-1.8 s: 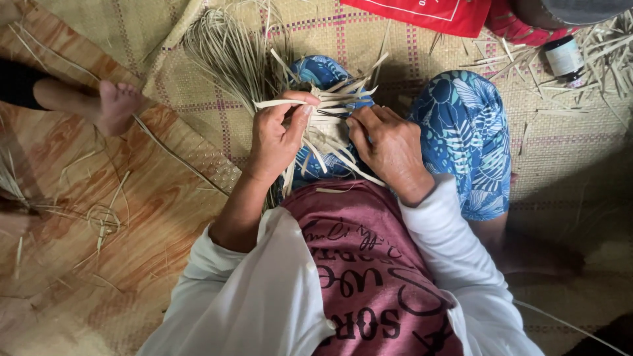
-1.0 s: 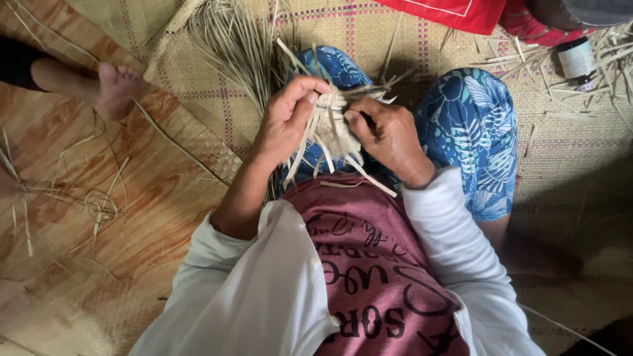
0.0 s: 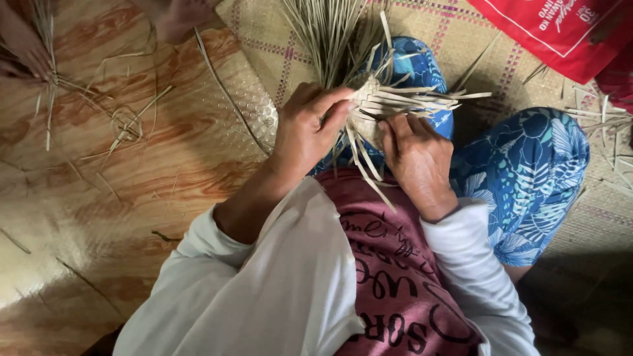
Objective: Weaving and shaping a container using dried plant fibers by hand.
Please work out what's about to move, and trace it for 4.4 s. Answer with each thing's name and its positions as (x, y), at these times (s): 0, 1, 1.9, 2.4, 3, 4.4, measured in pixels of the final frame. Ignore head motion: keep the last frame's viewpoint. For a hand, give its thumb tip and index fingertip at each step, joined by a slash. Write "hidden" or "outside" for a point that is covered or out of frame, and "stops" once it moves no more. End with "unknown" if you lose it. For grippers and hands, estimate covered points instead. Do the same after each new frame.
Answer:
small woven fiber basket: (365, 111) (385, 121) (393, 118) stops
left hand: (350, 101)/(351, 89) (365, 115)/(367, 107) (362, 115)/(372, 108) (357, 126)/(367, 122) (361, 126)/(369, 121) (369, 123)/(372, 117)
right hand: (380, 122)/(391, 127) (403, 127)/(408, 130) (408, 127)/(410, 133) (404, 129)/(407, 131) stops

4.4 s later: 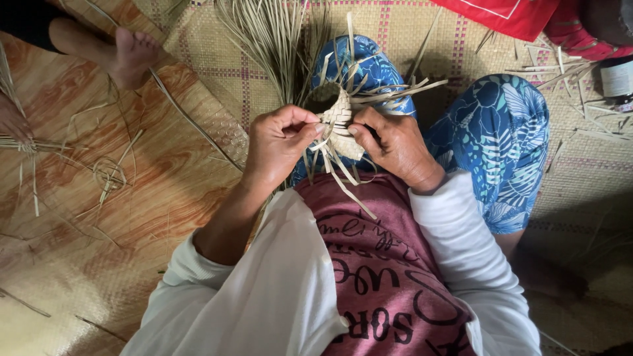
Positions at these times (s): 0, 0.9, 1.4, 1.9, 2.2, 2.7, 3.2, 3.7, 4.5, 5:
small woven fiber basket: (337, 121) (345, 123) (346, 122) (350, 121) (350, 123) (355, 126) (359, 126) (363, 127) (353, 125) (355, 117)
small dark-handled weaving tool: (368, 131) (375, 131) (377, 130) (382, 127) (383, 131) (389, 134) (400, 130) (422, 126) (384, 134) (388, 128)
left hand: (318, 128)/(318, 122) (332, 139)/(332, 114) (327, 121)/(332, 112) (332, 120)/(333, 107) (323, 104)/(325, 122) (336, 114)/(338, 128) (338, 114)/(340, 126) (339, 119)/(342, 123) (342, 134)/(343, 131) (349, 130)/(347, 131)
right hand: (351, 124)/(352, 126) (358, 125)/(361, 133) (357, 126)/(362, 134) (366, 117)/(376, 120) (365, 127)/(370, 130) (372, 129)/(380, 133) (382, 127)/(391, 130) (406, 125)/(415, 131) (371, 125)/(367, 120) (378, 125)/(374, 116)

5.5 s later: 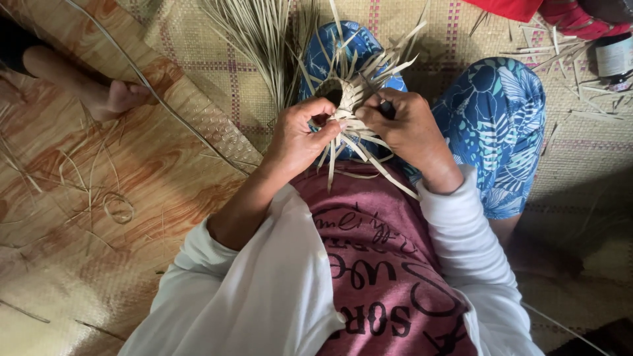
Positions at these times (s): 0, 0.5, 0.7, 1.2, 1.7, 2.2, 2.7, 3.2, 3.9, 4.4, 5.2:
small woven fiber basket: (347, 107) (348, 104) (349, 102) (344, 100) (339, 91) (346, 86) (348, 92) (349, 95) (352, 95) (359, 89) (373, 84)
small dark-handled weaving tool: (386, 107) (387, 112) (390, 107) (386, 108) (370, 107) (371, 106) (379, 105) (400, 102) (412, 96) (467, 101) (413, 99)
left hand: (337, 122)/(337, 122) (339, 123)/(338, 124) (339, 119)/(339, 120) (337, 122)/(328, 118) (322, 101)/(322, 103) (330, 91)/(328, 89) (333, 99)/(333, 81) (331, 99)/(332, 79) (336, 93)/(334, 100) (348, 91)/(344, 96) (365, 84)/(359, 91)
right hand: (364, 112)/(367, 119) (365, 116)/(369, 129) (360, 117)/(364, 124) (359, 115)/(360, 118) (344, 114)/(347, 117) (351, 110)/(351, 111) (362, 99)/(365, 96) (385, 97)/(387, 95) (394, 92)/(395, 91) (461, 78)/(461, 63) (386, 99)/(397, 87)

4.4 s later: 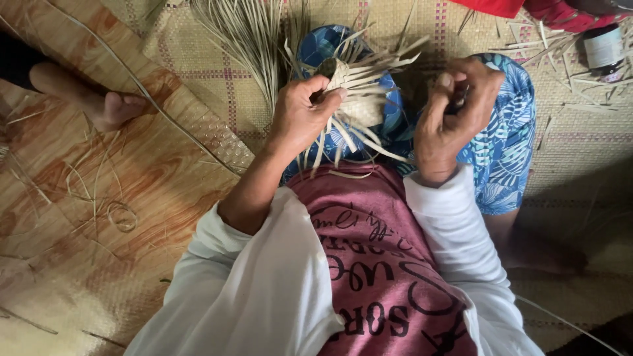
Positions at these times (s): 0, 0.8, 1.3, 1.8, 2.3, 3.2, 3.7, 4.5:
small woven fiber basket: (352, 93) (366, 88) (374, 88) (374, 91) (369, 89) (372, 94) (351, 96) (349, 97)
small dark-handled weaving tool: (456, 99) (406, 100) (420, 116) (395, 104) (405, 120) (429, 96) (387, 101) (400, 96)
left hand: (342, 95)/(338, 100) (358, 87)/(353, 95) (360, 91)/(365, 93) (363, 87)/(371, 73) (381, 96)/(370, 92) (351, 84)/(355, 91) (336, 84)/(338, 91) (328, 79)/(339, 91)
right hand: (449, 77)/(447, 63) (380, 101)/(389, 89) (396, 112)/(403, 106) (372, 104)/(380, 103) (377, 118)/(376, 126) (421, 75)/(426, 61) (362, 102)/(365, 99) (377, 93)/(377, 91)

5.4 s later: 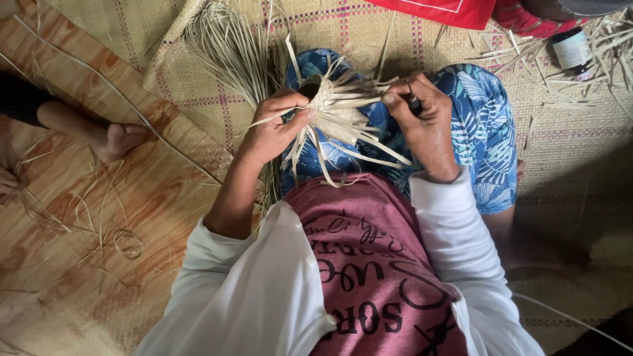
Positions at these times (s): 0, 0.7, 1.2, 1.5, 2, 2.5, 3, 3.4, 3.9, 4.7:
small woven fiber basket: (333, 110) (331, 107) (337, 104) (341, 102) (337, 90) (338, 94) (343, 99) (339, 100) (334, 98) (332, 97)
small dark-handled weaving tool: (412, 103) (425, 89) (387, 113) (390, 98) (371, 113) (369, 108) (373, 110) (365, 110) (359, 110) (359, 110)
left hand: (313, 111)/(310, 111) (310, 107)/(309, 109) (326, 102)/(324, 106) (323, 104)/(329, 106) (318, 80)/(329, 92) (320, 84)/(319, 103) (327, 90)/(325, 104) (327, 87)/(332, 93) (301, 92)/(305, 88) (348, 145)/(318, 113)
right hand: (385, 95)/(387, 103) (414, 79)/(410, 82) (364, 110)/(368, 109) (378, 89)/(380, 88) (352, 111)/(360, 110) (362, 103)/(372, 109) (361, 102)/(370, 109) (350, 108)/(361, 104) stops

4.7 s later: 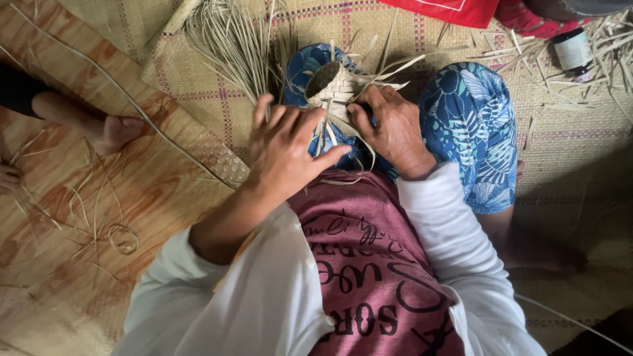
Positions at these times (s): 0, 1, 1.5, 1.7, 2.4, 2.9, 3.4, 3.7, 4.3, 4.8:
left hand: (351, 143)/(321, 110) (301, 94)/(312, 88) (244, 97)/(248, 98) (272, 99)/(271, 93) (310, 97)/(300, 92) (317, 98)/(311, 90) (311, 95)/(304, 92) (314, 96)/(306, 92) (321, 98)/(315, 92) (326, 99)/(315, 95)

